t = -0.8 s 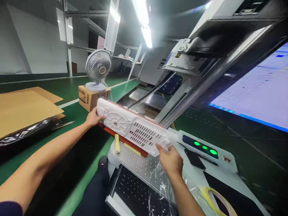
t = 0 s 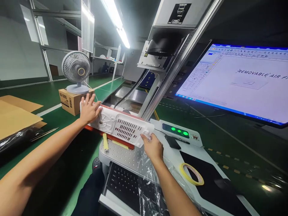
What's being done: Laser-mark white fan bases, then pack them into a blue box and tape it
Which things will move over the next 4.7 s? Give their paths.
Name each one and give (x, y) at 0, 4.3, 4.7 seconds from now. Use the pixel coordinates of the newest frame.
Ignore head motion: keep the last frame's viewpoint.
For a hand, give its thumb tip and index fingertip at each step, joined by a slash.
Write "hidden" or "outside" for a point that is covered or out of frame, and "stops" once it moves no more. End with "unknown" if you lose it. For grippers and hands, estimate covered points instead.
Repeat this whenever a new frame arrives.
clear plastic bag: (151, 189) outside outside
left hand: (101, 108)/(101, 103) outside outside

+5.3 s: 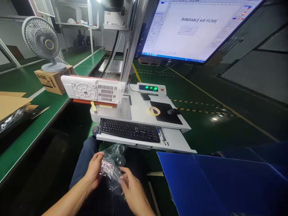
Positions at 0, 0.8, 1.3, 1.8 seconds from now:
clear plastic bag: (112, 167) (116, 169) (116, 157) (107, 144)
left hand: (106, 151)/(103, 154) (104, 163)/(105, 157) (92, 151)/(93, 158) (88, 144)/(91, 143)
right hand: (120, 182)/(118, 170) (125, 164)/(125, 166) (127, 138)/(128, 140) unknown

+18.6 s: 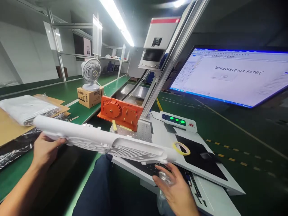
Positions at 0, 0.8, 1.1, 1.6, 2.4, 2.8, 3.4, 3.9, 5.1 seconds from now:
white plastic fan base: (108, 144) (127, 117) (126, 115) (127, 114) (123, 113) stops
clear plastic bag: (165, 195) (154, 154) (150, 148) (150, 147) (152, 151) stops
left hand: (66, 139)/(57, 133) (103, 110)/(98, 107) (104, 108)/(99, 105) (104, 108)/(100, 104) (110, 101)/(112, 97) (114, 98)/(112, 101) stops
right hand: (155, 171)/(160, 162) (144, 127)/(149, 129) (142, 124)/(146, 127) (142, 122)/(147, 125) (144, 121)/(147, 122) (145, 120)/(147, 121) (145, 120)/(146, 120) (146, 119)/(148, 119) (147, 118)/(152, 111)

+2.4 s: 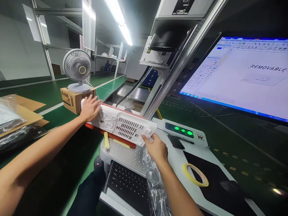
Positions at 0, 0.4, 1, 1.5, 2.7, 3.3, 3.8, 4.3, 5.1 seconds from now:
clear plastic bag: (155, 183) (155, 181) (156, 183) (156, 184) (158, 184) outside hidden outside outside
left hand: (99, 107)/(102, 102) (105, 103)/(103, 106) (104, 103)/(102, 105) (105, 104)/(103, 105) (106, 104)/(104, 106) (98, 119)/(95, 109) (94, 193)/(92, 189) (94, 193)/(92, 189) (95, 188)/(93, 182)
right hand: (143, 135)/(147, 136) (145, 134)/(147, 135) (145, 134)/(146, 133) (145, 133)/(149, 131) (148, 132)/(153, 122) (183, 162)/(176, 165) outside (169, 209)/(164, 205) (172, 209)/outside

